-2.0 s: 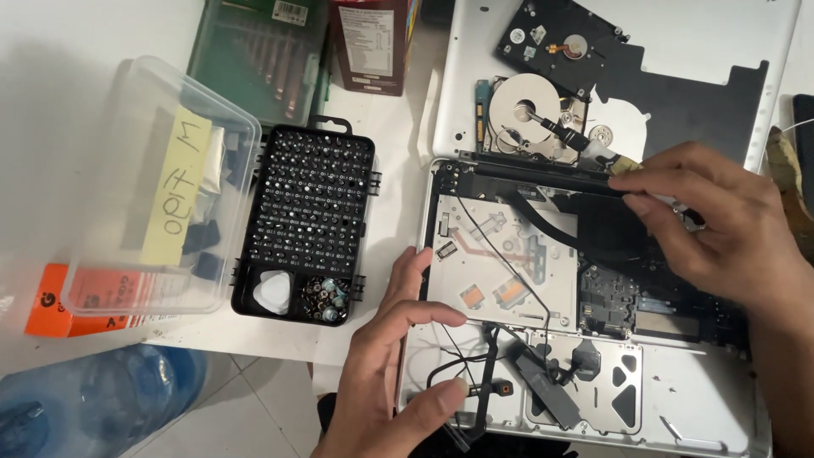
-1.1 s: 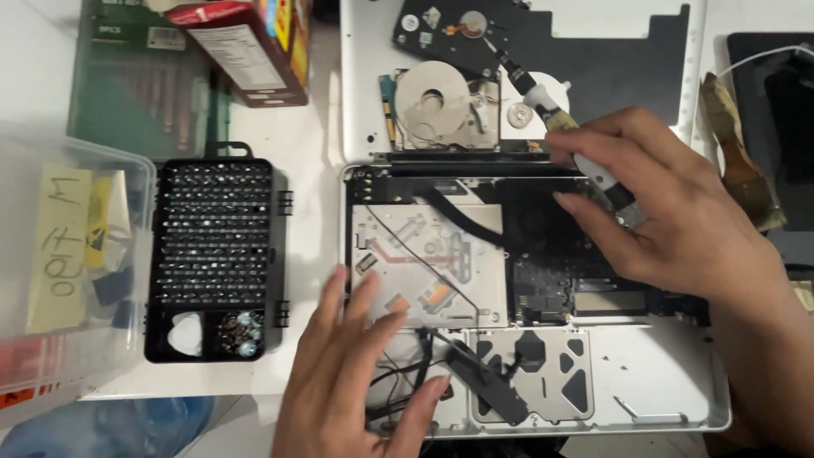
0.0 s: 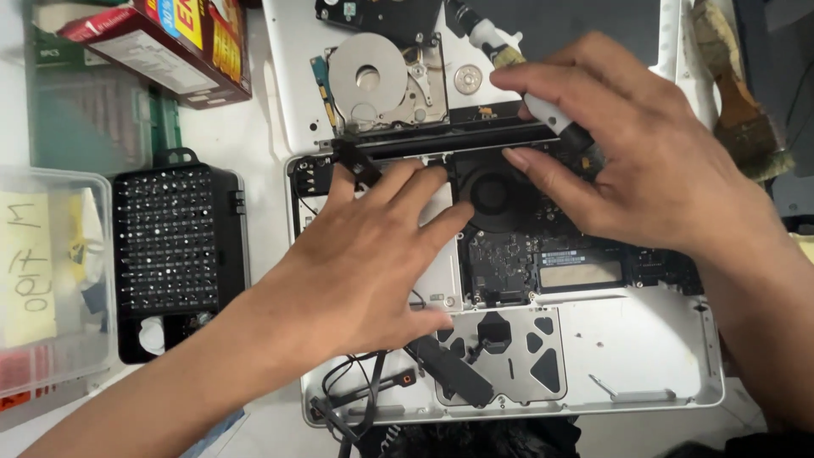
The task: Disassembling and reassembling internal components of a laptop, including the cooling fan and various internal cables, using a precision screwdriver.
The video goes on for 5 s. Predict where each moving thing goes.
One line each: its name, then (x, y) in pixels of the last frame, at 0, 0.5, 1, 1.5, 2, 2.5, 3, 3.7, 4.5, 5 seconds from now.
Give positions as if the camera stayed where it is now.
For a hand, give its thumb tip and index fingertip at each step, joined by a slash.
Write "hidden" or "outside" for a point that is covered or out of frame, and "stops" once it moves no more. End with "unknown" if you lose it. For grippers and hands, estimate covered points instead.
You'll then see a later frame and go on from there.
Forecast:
black and white precision screwdriver: (507, 59) (508, 62) (510, 68) (512, 75) (504, 79) (506, 79) (524, 107) (402, 143) (502, 166) (502, 166)
flat black ribbon cable: (361, 165) (356, 165) (363, 159) (363, 157) (372, 167) (388, 191) (389, 208) stops
bundle of black cables: (362, 388) (362, 388) (362, 388) (362, 388) (362, 388) (362, 388) (376, 359) (327, 393) stops
left hand: (451, 325)/(465, 200) (450, 333)/(467, 241) (453, 337)/(460, 233) (456, 328)/(459, 238) (459, 329)/(470, 239) (428, 339)/(442, 278) (398, 430)/(397, 343) (379, 444)/(365, 389) (355, 455)/(361, 398) (350, 453)/(367, 392)
right hand: (512, 156)/(503, 78) (510, 161)/(503, 82) (512, 167)/(502, 86) (514, 169)/(504, 90) (508, 175)/(499, 97) (509, 161)/(503, 91) (539, 169)/(527, 116) (383, 250)/(371, 204) (440, 151)/(448, 139) (484, 103)/(477, 93)

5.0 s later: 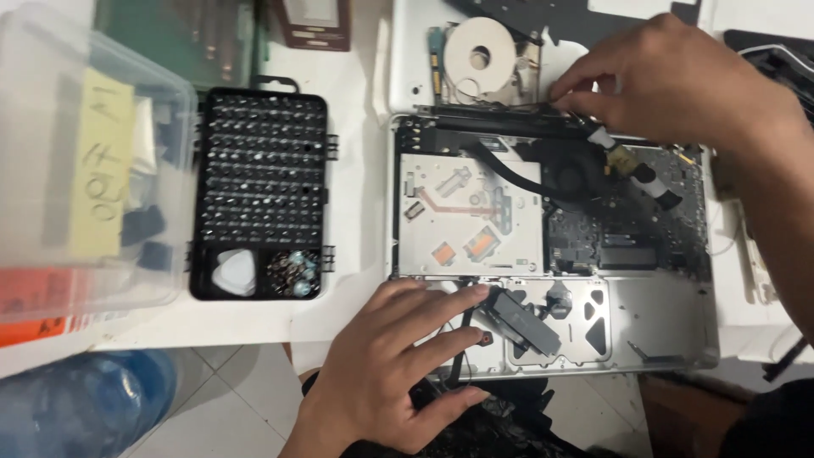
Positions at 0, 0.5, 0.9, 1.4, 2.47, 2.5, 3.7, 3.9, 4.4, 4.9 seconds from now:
silver optical drive: (471, 215) (471, 215) (471, 215) (464, 220) (480, 211) (482, 211) (495, 206) stops
bundle of black cables: (460, 333) (462, 330) (459, 338) (469, 321) (452, 319) (452, 319) (464, 319) (466, 319) stops
left hand: (487, 389)/(485, 338) (486, 388)/(481, 338) (480, 389)/(472, 337) (473, 390)/(465, 349) (451, 377)/(434, 360) (451, 377)/(434, 360) (463, 375)/(448, 354) (471, 374)/(452, 352) (477, 378)/(460, 354) (475, 380)/(459, 354)
right hand: (571, 102)/(562, 94) (537, 106)/(547, 104) (448, 273)/(404, 229) (432, 288)/(405, 232) (443, 284)/(429, 145) (449, 284)/(432, 137) (536, 284)/(523, 146) (532, 284)/(520, 151) (535, 280)/(533, 142) (540, 282)/(533, 155)

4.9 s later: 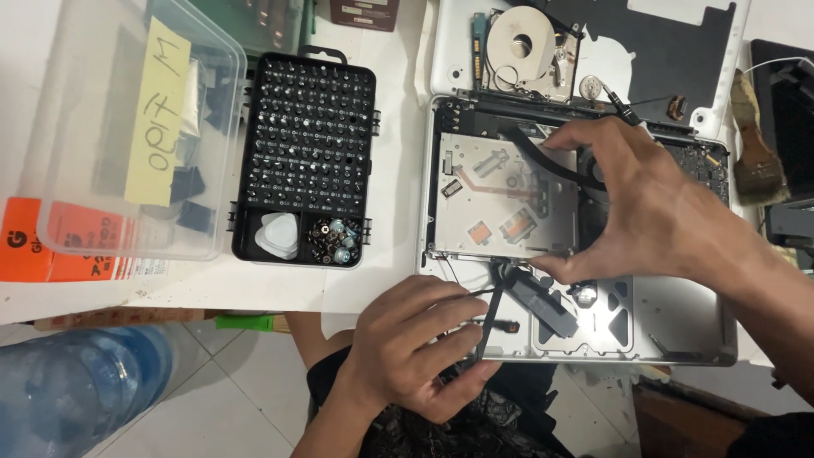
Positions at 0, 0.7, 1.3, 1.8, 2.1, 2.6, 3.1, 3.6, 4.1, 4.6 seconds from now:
left hand: (494, 359)/(477, 335) (504, 346)/(486, 290) (544, 331)/(476, 243) (572, 357)/(506, 275) (569, 356)/(500, 270) (551, 345)/(495, 271) (501, 331)/(445, 252) (506, 329)/(451, 255) (501, 348)/(464, 272) (517, 328)/(480, 270)
right hand: (554, 274)/(556, 148) (538, 277)/(550, 147) (531, 274)/(548, 141) (535, 265)/(547, 137) (532, 267)/(548, 140) (545, 278)/(553, 147) stops

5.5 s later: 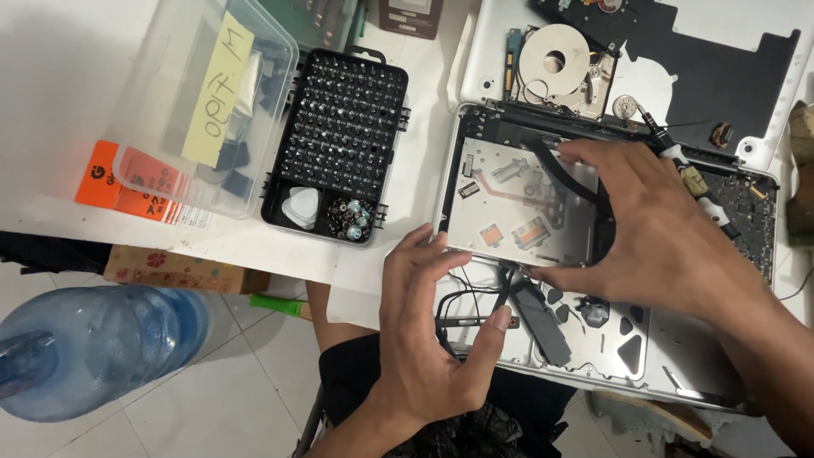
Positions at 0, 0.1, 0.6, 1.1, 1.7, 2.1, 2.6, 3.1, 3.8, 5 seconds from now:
flat black ribbon cable: (566, 179) (566, 179) (566, 179) (566, 179) (566, 179) (566, 179) (574, 180) (572, 181) (569, 180) (519, 137)
left hand: (499, 315)/(471, 261) (497, 316)/(470, 260) (499, 316)/(470, 262) (499, 306)/(467, 257) (493, 302)/(454, 245) (489, 293)/(453, 236) (489, 294)/(455, 240) (486, 295)/(450, 239) (483, 298)/(455, 241) (478, 297)/(452, 258)
right hand: (543, 285)/(561, 150) (543, 285)/(562, 148) (547, 285)/(560, 153) (535, 288)/(564, 154) (580, 305)/(583, 157) (576, 292)/(596, 213) (558, 303)/(589, 189) (559, 301)/(591, 174) (580, 304)/(599, 167) (509, 155)/(507, 117)

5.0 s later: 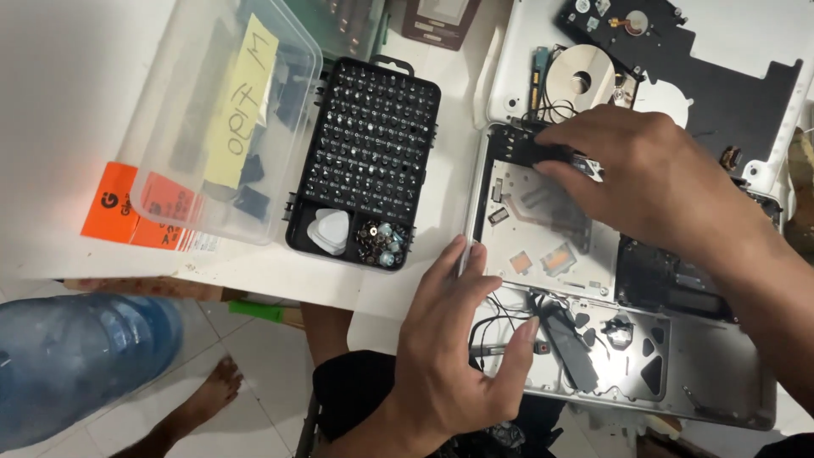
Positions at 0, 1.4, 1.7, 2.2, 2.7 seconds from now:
black and white precision screwdriver: hidden hidden (724, 198) (728, 197) (713, 143)
flat black ribbon cable: (547, 153) (590, 204) (590, 204) (590, 204) (590, 213)
left hand: (528, 327)/(498, 285) (526, 312)/(503, 283) (534, 313)/(518, 286) (522, 309)/(515, 290) (560, 291)/(528, 239)
right hand: (544, 174)/(542, 134) (618, 225)/(616, 182) (699, 215)/(716, 182) (703, 213)/(730, 169) (590, 242)/(598, 175)

